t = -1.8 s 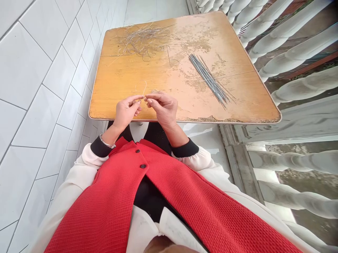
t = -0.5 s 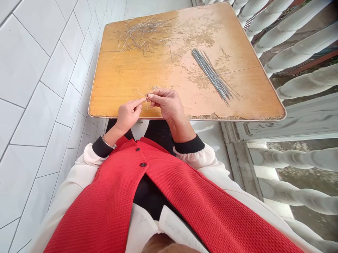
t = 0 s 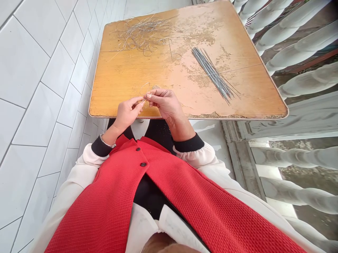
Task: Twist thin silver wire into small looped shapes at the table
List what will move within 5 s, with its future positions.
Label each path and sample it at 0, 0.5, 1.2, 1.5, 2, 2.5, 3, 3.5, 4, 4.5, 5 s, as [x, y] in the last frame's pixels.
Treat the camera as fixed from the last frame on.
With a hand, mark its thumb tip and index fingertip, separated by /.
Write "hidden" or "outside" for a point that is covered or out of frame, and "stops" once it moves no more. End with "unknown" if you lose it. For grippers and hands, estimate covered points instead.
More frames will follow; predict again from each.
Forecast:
thin silver wire piece: [145, 98] [143, 97] [138, 98] [141, 96] [140, 95] [141, 97] [141, 91] [142, 94] [143, 91] [140, 96] [137, 92]
left hand: [143, 103]/[146, 100] [141, 97]/[141, 99] [139, 91]/[137, 93] [135, 80]/[137, 92] [136, 87]/[139, 86] [138, 88]/[139, 90] [135, 84]/[138, 86] [136, 81]/[136, 87] [134, 86]/[138, 88] [136, 86]/[140, 90] [133, 84]/[136, 87]
right hand: [143, 96]/[147, 98] [139, 99]/[144, 101] [138, 103]/[140, 104] [143, 98]/[142, 102] [143, 101]/[141, 103] [144, 101]/[144, 108] [153, 95]/[148, 98] [150, 95]/[147, 100] [149, 95]/[148, 99] [143, 99]/[142, 103] [140, 105]/[143, 95]

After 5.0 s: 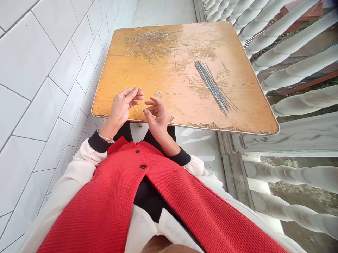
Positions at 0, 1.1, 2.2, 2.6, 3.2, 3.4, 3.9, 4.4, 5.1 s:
left hand: [138, 87]/[141, 91] [146, 96]/[145, 104] [149, 98]/[145, 102] [148, 101]/[142, 103] [142, 91]/[143, 99] [143, 91]/[144, 100] [144, 92]/[142, 103] [146, 97]/[142, 103] [144, 92]/[139, 99]
right hand: [143, 109]/[147, 99] [149, 98]/[147, 100] [152, 99]/[144, 98] [151, 99]/[144, 100] [152, 99]/[148, 102] [151, 100]/[146, 101] [149, 103]/[142, 105] [151, 101]/[145, 102] [151, 96]/[149, 103]

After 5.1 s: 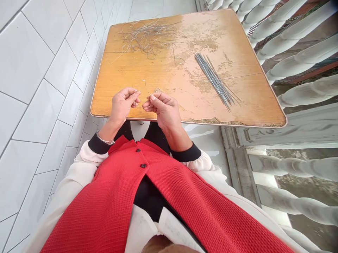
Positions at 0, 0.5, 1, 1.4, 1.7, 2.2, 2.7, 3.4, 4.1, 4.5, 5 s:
thin silver wire piece: [144, 96] [143, 96] [137, 99] [139, 99] [139, 99] [139, 99] [140, 98] [144, 98] [143, 92] [145, 92] [145, 97]
left hand: [142, 90]/[138, 98] [141, 92]/[139, 98] [137, 86]/[135, 93] [137, 86]/[134, 94] [138, 88]/[136, 95] [137, 91]/[135, 98] [142, 88]/[137, 101] [147, 95]/[140, 108] [142, 84]/[140, 93] [143, 90]/[140, 95] [141, 96]/[143, 96]
right hand: [149, 94]/[147, 101] [145, 97]/[144, 103] [138, 104]/[136, 112] [142, 100]/[139, 104] [141, 100]/[138, 103] [143, 99]/[141, 105] [132, 106]/[135, 106] [144, 93]/[143, 101] [144, 97]/[140, 100] stops

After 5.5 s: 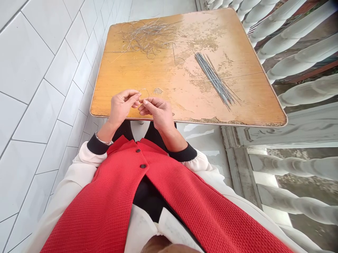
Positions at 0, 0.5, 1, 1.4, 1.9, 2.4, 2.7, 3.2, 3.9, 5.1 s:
thin silver wire piece: [142, 99] [143, 104] [143, 105] [145, 104] [144, 101] [142, 99] [143, 101] [145, 104] [150, 102] [141, 96]
left hand: [142, 92]/[139, 96] [147, 92]/[140, 102] [146, 95]/[142, 99] [148, 99]/[144, 103] [148, 93]/[144, 101] [142, 95]/[140, 102] [140, 101]/[140, 106] [143, 105]/[143, 109] [148, 104]/[146, 108] [138, 93]/[137, 100]
right hand: [144, 99]/[141, 102] [140, 91]/[143, 101] [146, 86]/[146, 96] [150, 83]/[149, 94] [149, 85]/[149, 92] [149, 86]/[145, 93] [142, 92]/[143, 97] [146, 88]/[146, 99] [150, 83]/[147, 94] [148, 95]/[149, 101]

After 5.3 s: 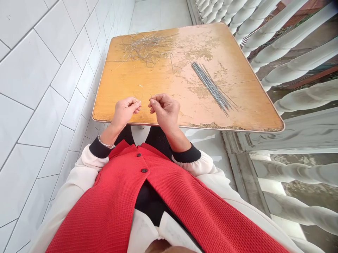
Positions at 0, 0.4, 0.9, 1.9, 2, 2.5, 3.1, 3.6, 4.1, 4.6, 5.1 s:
thin silver wire piece: [144, 102] [146, 101] [145, 102] [143, 102] [144, 102] [144, 106] [144, 105] [143, 106] [145, 108] [142, 110] [148, 111]
left hand: [140, 103]/[139, 109] [142, 107]/[141, 112] [142, 109]/[141, 113] [142, 112]/[141, 116] [141, 111]/[140, 114] [141, 107]/[140, 112] [142, 106]/[141, 112] [141, 106]/[140, 111] [144, 108]/[142, 113] [143, 111]/[140, 115] [149, 114]/[146, 115]
right hand: [149, 97]/[151, 104] [147, 92]/[151, 98] [146, 89]/[149, 94] [141, 90]/[145, 93] [147, 88]/[149, 92] [148, 99]/[151, 106] [146, 108]/[143, 108] [142, 109]/[139, 110] [143, 109]/[142, 112] [139, 111]/[141, 113] [145, 100]/[147, 105]

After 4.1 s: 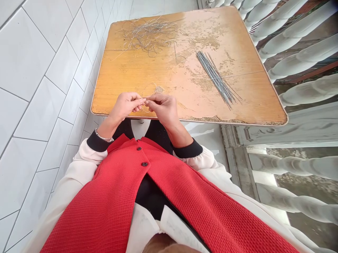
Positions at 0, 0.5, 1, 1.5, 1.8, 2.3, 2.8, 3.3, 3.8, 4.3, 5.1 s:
thin silver wire piece: [146, 100] [142, 102] [149, 103] [148, 107] [147, 111] [150, 109] [148, 107] [143, 102] [142, 99] [143, 100] [144, 101]
left hand: [145, 100]/[143, 106] [143, 104]/[140, 108] [150, 106]/[147, 107] [143, 115]/[146, 116] [138, 119]/[142, 121] [148, 115]/[148, 114] [145, 100]/[146, 96] [143, 89]/[141, 93] [139, 87]/[136, 92] [144, 94]/[141, 99] [144, 97]/[141, 103]
right hand: [144, 102]/[142, 105] [140, 103]/[142, 106] [146, 92]/[148, 98] [145, 100]/[150, 103] [143, 107]/[150, 110] [146, 101]/[152, 105] [142, 106]/[151, 107] [148, 99]/[144, 106] [140, 103]/[141, 105] [142, 101]/[144, 106] [144, 105]/[144, 105]

